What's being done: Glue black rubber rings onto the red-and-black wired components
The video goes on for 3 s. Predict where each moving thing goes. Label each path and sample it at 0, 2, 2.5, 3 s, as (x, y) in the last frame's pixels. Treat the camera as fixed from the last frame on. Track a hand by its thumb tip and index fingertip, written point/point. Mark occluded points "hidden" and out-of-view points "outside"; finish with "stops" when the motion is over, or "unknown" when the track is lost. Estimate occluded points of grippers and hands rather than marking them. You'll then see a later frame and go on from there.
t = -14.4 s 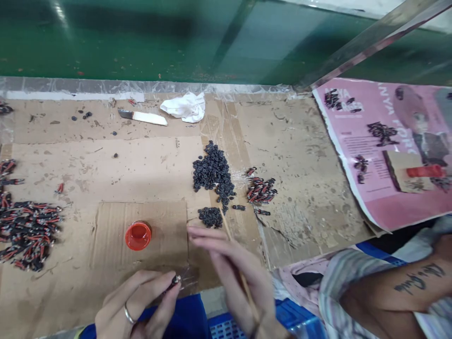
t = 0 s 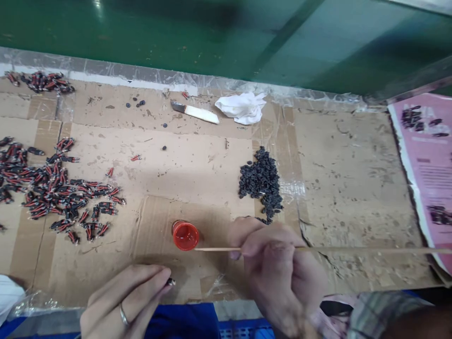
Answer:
thin wooden glue stick: (321, 250) (288, 263) (286, 249) (303, 294)
red-and-black wired component: (169, 282) (156, 269) (176, 285) (201, 305)
left hand: (170, 291)/(173, 276) (158, 280)/(158, 266) unknown
right hand: (277, 241)/(246, 257) (253, 225)/(245, 222) (253, 217)/(246, 214) (242, 259)/(247, 266)

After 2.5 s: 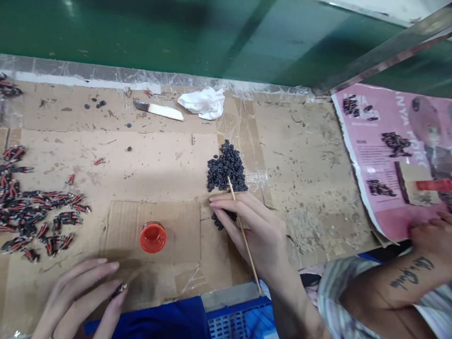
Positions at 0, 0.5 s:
thin wooden glue stick: (244, 236) (248, 278)
red-and-black wired component: (143, 289) (166, 305)
right hand: (217, 210)/(211, 208) (200, 253)/(204, 259)

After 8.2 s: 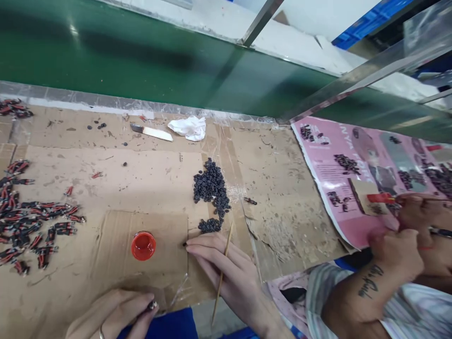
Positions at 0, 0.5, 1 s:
thin wooden glue stick: (222, 272) (223, 278) (222, 291)
small black rubber ring: (185, 244) (187, 251) (179, 288)
right hand: (197, 253)/(189, 250) (191, 255)/(190, 253) (180, 286)/(183, 282)

